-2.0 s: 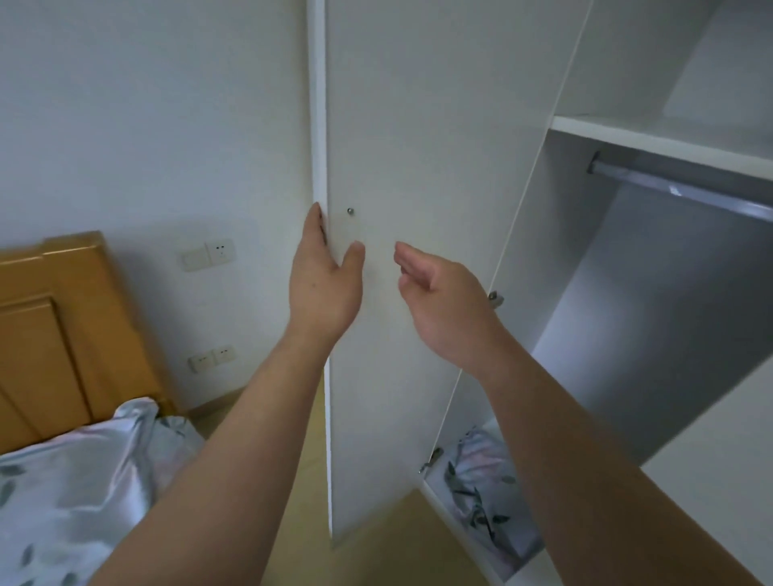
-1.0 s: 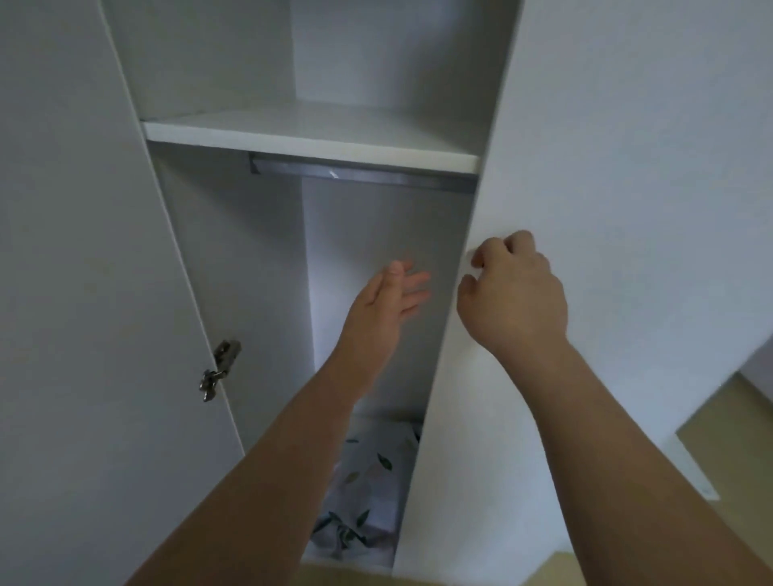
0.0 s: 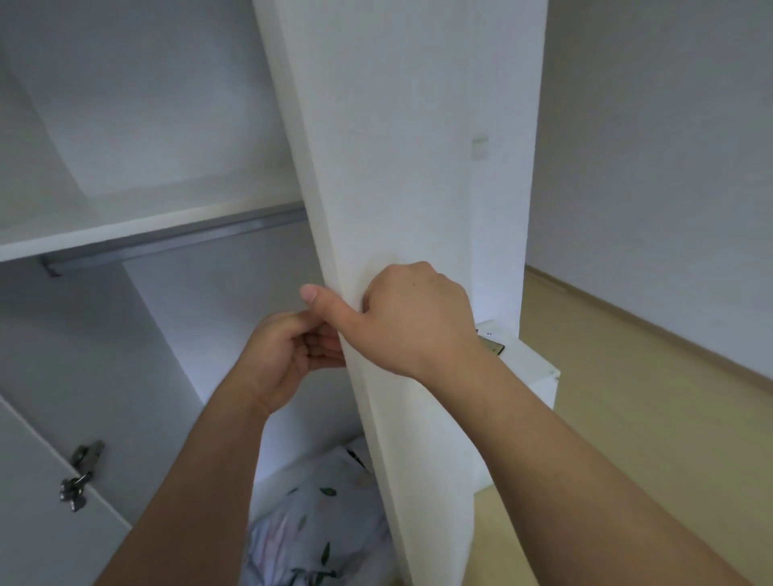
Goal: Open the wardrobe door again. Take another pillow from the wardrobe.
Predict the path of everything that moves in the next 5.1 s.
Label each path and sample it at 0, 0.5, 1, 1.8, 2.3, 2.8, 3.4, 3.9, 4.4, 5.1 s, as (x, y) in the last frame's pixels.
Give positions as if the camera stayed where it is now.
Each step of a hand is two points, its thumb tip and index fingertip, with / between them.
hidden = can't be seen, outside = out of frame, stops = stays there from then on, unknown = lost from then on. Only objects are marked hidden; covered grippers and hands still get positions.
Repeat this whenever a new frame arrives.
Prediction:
white wardrobe door with black knob: (393, 242) (535, 278) (584, 270) outside stops
floral pillow: (316, 526) (316, 526) (316, 526) (316, 526) (316, 526) (316, 526) (320, 534) (332, 513) (336, 510) outside
left hand: (326, 307)/(346, 330) (486, 313)/(512, 341) (588, 292)/(620, 306) (380, 438)/(391, 447) (276, 520)/(284, 524) outside outside (312, 576)/(309, 571) (312, 521)/(310, 527) (248, 550)/(247, 552)
right hand: (306, 286)/(386, 326) (529, 291)/(596, 337) (712, 254)/(738, 306) (450, 427)/(451, 433) (321, 484)/(322, 503) (321, 547)/(323, 545) outside (333, 575)/outside (344, 493)/(339, 557) outside

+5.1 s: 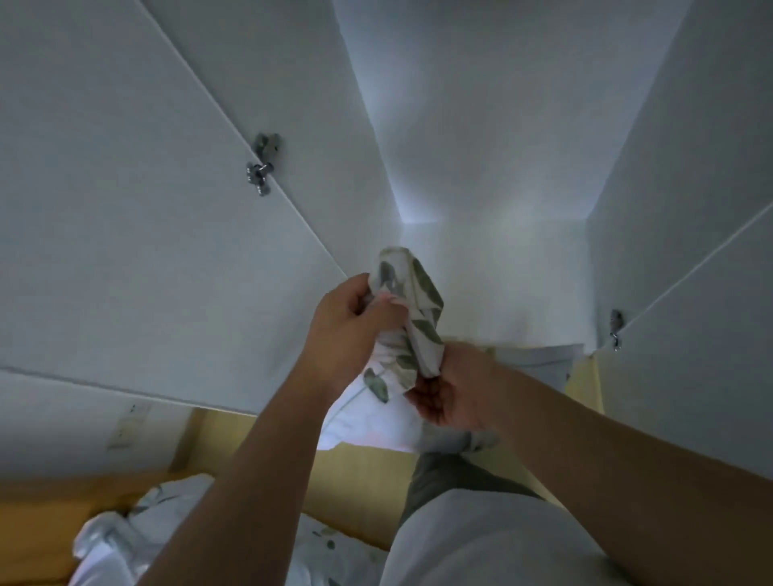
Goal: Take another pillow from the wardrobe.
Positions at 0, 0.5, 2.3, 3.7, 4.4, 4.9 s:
white wardrobe door with black knob: (139, 236) outside outside hidden hidden outside
white wardrobe door with black knob: (700, 356) (700, 356) (700, 356) hidden hidden outside
floral pillow: (417, 393) (366, 377) (516, 268) (731, 550) outside (599, 400)
left hand: (400, 309)/(398, 311) (184, 357)/(74, 394) (445, 100)/(444, 112) unknown
right hand: (422, 357)/(407, 373) (342, 322)/(324, 341) (561, 154)/(525, 178) outside outside outside

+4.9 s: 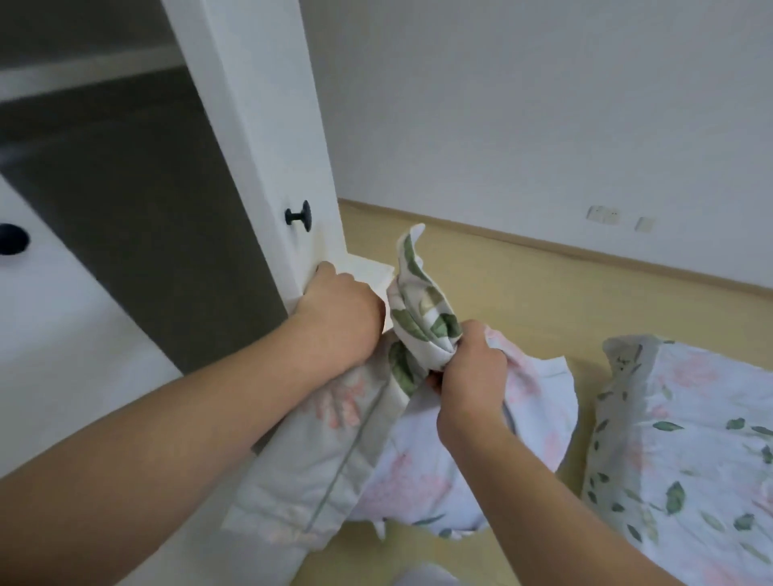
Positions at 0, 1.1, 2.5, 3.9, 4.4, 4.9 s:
white wardrobe door with black knob: (266, 157) (207, 204) hidden hidden hidden hidden
floral pillow: (411, 429) (299, 409) (638, 171) outside outside outside
left hand: (362, 314)/(354, 327) (253, 325)/(260, 283) (637, 157)/(645, 152) outside outside outside
right hand: (461, 327)/(448, 340) (356, 325)/(340, 329) (682, 152)/(678, 148) outside outside outside

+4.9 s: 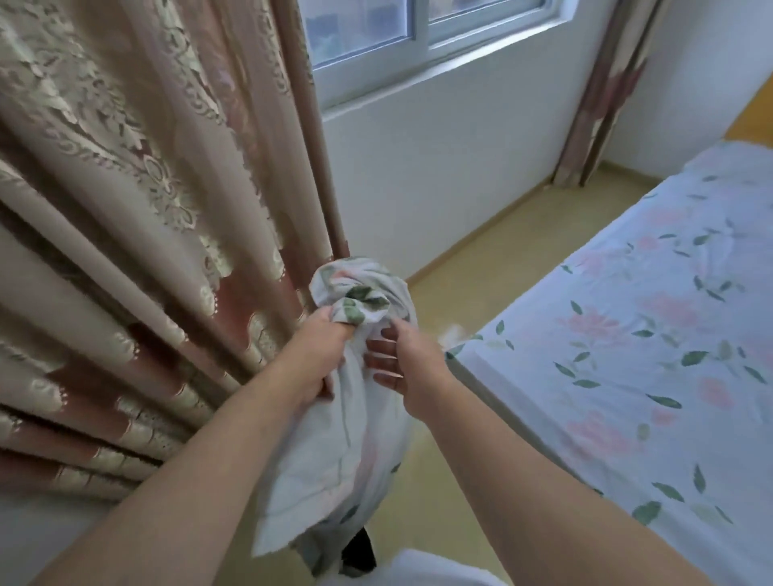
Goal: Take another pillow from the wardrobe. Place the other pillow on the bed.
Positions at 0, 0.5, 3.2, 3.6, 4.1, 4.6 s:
floral pillow: (344, 417) (410, 216) outside outside outside outside
left hand: (366, 314)/(370, 313) (426, 149)/(432, 154) outside outside outside outside
right hand: (388, 318)/(374, 333) (424, 226)/(418, 231) outside outside outside (765, 176)/(769, 180)

